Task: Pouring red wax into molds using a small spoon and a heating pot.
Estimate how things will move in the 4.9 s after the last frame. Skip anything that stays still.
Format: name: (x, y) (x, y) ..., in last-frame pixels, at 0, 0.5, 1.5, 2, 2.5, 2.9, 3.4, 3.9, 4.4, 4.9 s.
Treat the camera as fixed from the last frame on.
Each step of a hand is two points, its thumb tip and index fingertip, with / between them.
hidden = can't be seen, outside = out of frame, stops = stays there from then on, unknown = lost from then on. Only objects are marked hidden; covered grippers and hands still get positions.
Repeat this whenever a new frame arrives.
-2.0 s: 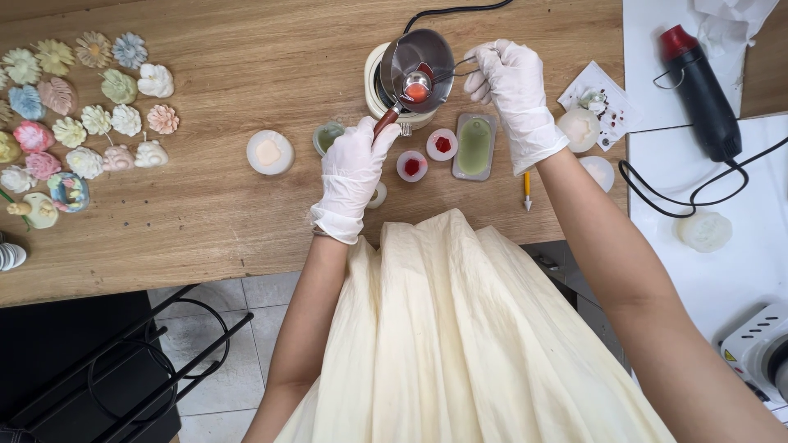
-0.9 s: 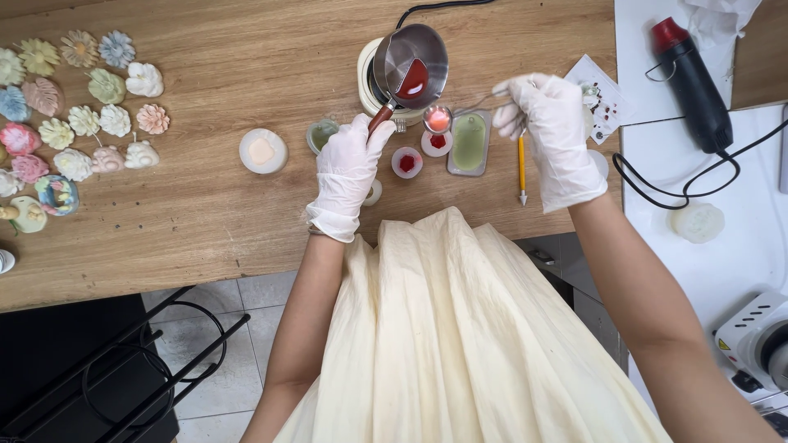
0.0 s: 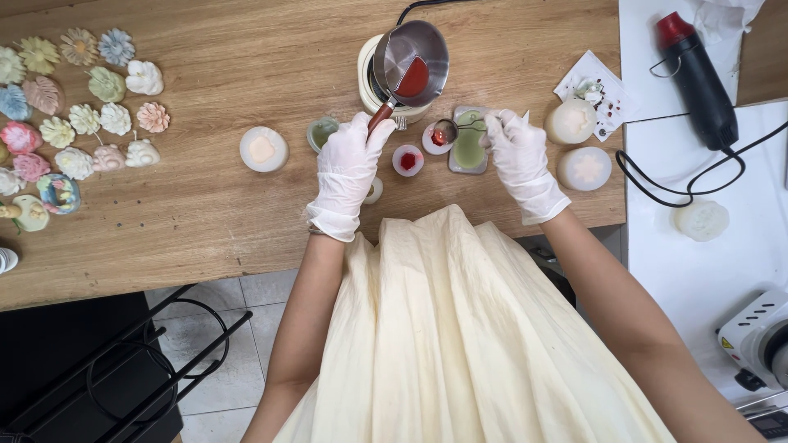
small steel pot with wooden handle: (410, 65) (409, 67) (412, 70) (413, 71) (413, 70) (411, 70) (414, 66) (420, 77) (431, 100) (425, 110)
small metal spoon: (465, 127) (455, 133) (446, 76) (441, 75) (440, 59) (459, 50) (462, 57) (468, 53) (472, 73) (466, 77)
left hand: (391, 122)/(372, 128) (391, 124)/(372, 128) (395, 125)/(374, 130) (395, 125)/(375, 128) (396, 125)/(375, 129) (393, 125)/(372, 130) (396, 127)/(374, 134) (412, 139)/(391, 148) (436, 157)/(419, 167) (439, 162)/(424, 177)
right hand: (488, 120)/(482, 122) (467, 161)/(461, 140) (475, 46)/(463, 56) (474, 47)/(462, 56) (454, 61)/(450, 51) (488, 64)/(482, 44) (505, 79)/(496, 59) (515, 77)/(503, 58) (517, 87)/(502, 69) (510, 86)/(495, 72)

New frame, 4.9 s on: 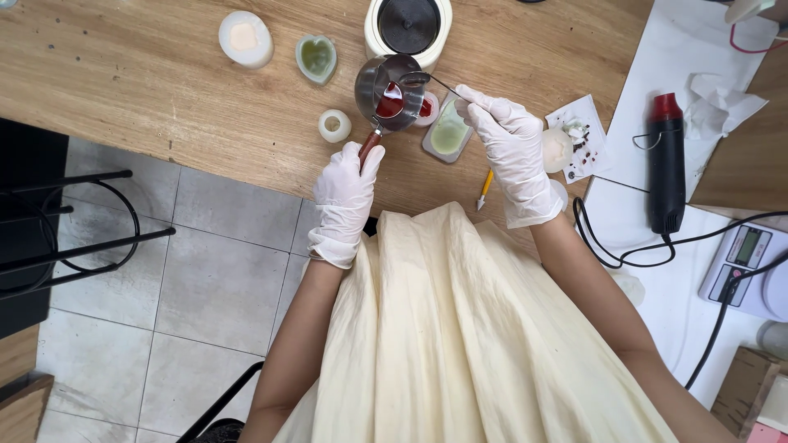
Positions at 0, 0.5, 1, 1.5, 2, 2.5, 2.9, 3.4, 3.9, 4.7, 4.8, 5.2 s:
small steel pot with wooden handle: (389, 94) (385, 91) (384, 91) (363, 78) (374, 79) (391, 82) (394, 83) (396, 83) (398, 81) stops
small metal spoon: (436, 81) (434, 81) (432, 77) (428, 76) (421, 75) (435, 79) (438, 84) (437, 83) (439, 84) stops
left hand: (380, 149)/(362, 157) (378, 150)/(362, 160) (378, 149)/(363, 156) (361, 136)/(345, 142) (367, 139)/(353, 143) (380, 140)/(362, 148) (382, 140)/(363, 146) (384, 140)/(365, 144) stops
right hand: (470, 111)/(464, 91) (470, 109)/(465, 90) (466, 104)/(460, 85) (462, 99)/(454, 81) (458, 97)/(449, 80) (472, 105)/(465, 86) (474, 110)/(467, 91) (474, 108)/(466, 91) (476, 110)/(469, 91) (469, 110)/(463, 93) stops

